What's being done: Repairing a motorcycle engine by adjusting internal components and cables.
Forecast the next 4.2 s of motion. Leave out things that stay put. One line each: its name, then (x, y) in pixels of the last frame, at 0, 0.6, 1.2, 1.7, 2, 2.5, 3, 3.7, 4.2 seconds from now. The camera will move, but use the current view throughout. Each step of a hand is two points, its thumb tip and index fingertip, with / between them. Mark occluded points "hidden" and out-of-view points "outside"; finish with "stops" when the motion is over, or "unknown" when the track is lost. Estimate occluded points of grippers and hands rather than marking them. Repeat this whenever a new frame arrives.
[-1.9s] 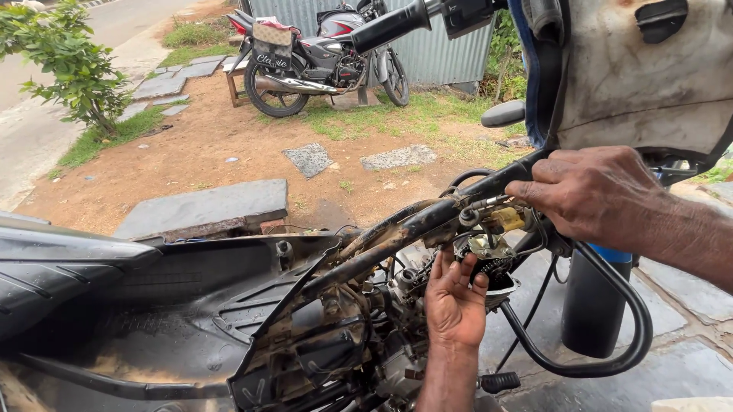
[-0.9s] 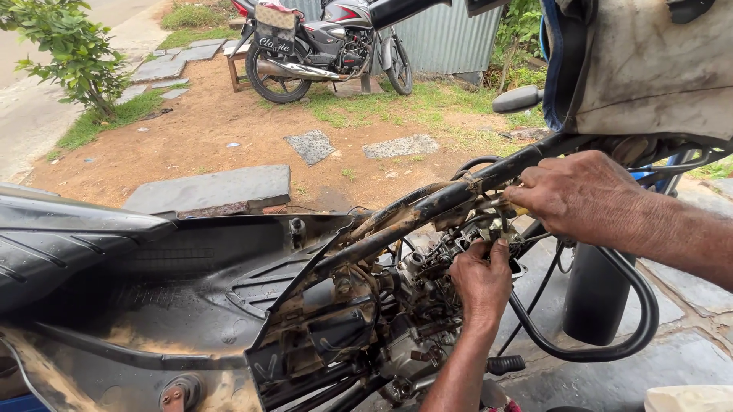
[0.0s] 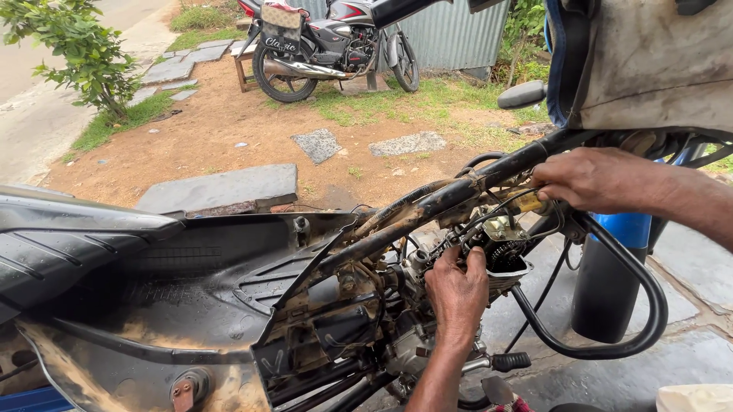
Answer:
black throttle cable with metal carburetor slide and cap: (502, 205) (494, 214) (495, 211) (515, 193) (515, 189) (515, 189) (508, 196) (536, 154) (567, 140)
left hand: (475, 251)/(463, 249) (435, 264)/(430, 259) (410, 271)/(407, 261) (412, 266)/(406, 255) (411, 266)/(404, 254) (421, 260)/(417, 249) (424, 252)/(421, 241) (489, 246)/(476, 234) (485, 232)/(478, 222)
right hand: (538, 200)/(538, 188) (529, 211)/(524, 195) (545, 191)/(528, 181) (609, 167)/(623, 153) (590, 149)/(582, 157) (605, 134)/(599, 142) (604, 142)/(593, 151) (617, 117)/(607, 126) (722, 112)/(704, 120)

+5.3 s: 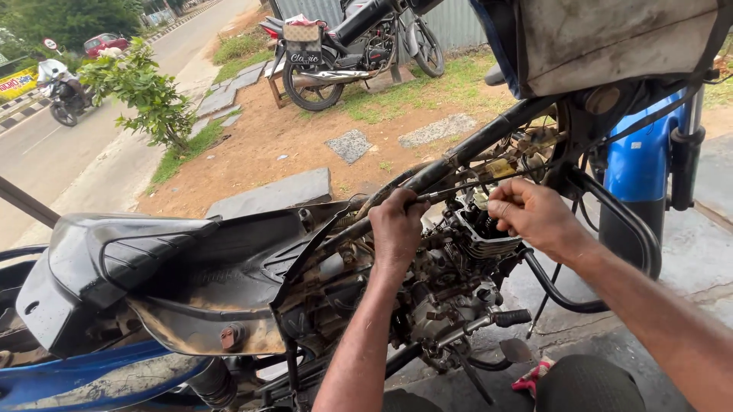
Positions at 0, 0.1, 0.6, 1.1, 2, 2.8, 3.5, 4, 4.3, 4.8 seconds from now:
black throttle cable with metal carburetor slide and cap: (490, 181) (493, 181) (491, 174) (481, 179) (476, 203) (475, 202) (475, 205) (479, 212) stops
left hand: (425, 200)/(419, 197) (433, 199)/(424, 194) (435, 196)/(424, 192) (432, 196)/(417, 191) (407, 265)/(391, 247) (408, 258)/(387, 229) (413, 262)/(387, 233) stops
right hand: (494, 200)/(489, 200) (464, 224)/(463, 216) (425, 228)/(423, 227) (417, 237)/(422, 237) (415, 225)/(412, 213) (415, 231)/(411, 222) (420, 238)/(413, 229) (420, 235)/(415, 230) (412, 231)/(413, 230) (418, 237)/(415, 229)

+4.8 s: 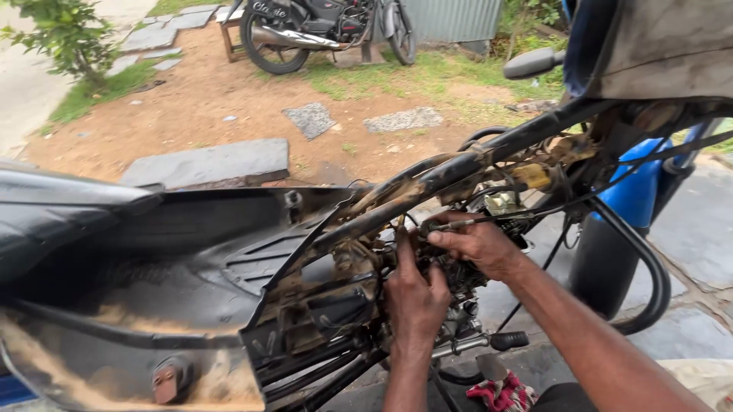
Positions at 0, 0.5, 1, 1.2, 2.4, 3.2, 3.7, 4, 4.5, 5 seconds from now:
black throttle cable with metal carburetor slide and cap: (510, 216) (504, 205) (500, 203) (502, 204) (524, 223) (530, 226) (527, 222) stops
left hand: (432, 264)/(399, 223) (427, 266)/(400, 227) (424, 264)/(405, 223) (426, 262)/(410, 222) (422, 247)/(408, 224) (410, 256)/(408, 223) (402, 298)/(407, 263) (429, 317)/(439, 290) (443, 322)/(447, 296) (430, 264)/(416, 243)
right hand: (432, 239)/(424, 228) (451, 216)/(442, 218) (440, 215)/(436, 219) (437, 209)/(436, 216) (440, 236)/(437, 230) (441, 240)/(438, 227) (436, 229)/(435, 223) stops

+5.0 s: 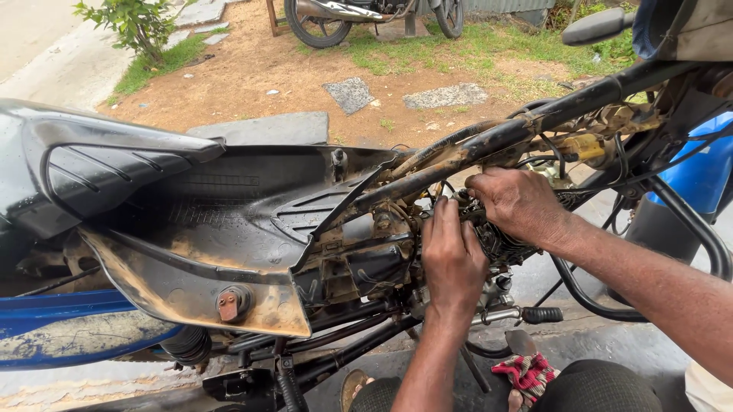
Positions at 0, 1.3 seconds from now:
black throttle cable with metal carburetor slide and cap: (569, 191) (540, 165)
left hand: (466, 227)/(454, 204) (538, 314)/(539, 291)
right hand: (472, 192)/(474, 189) (469, 210)/(464, 194)

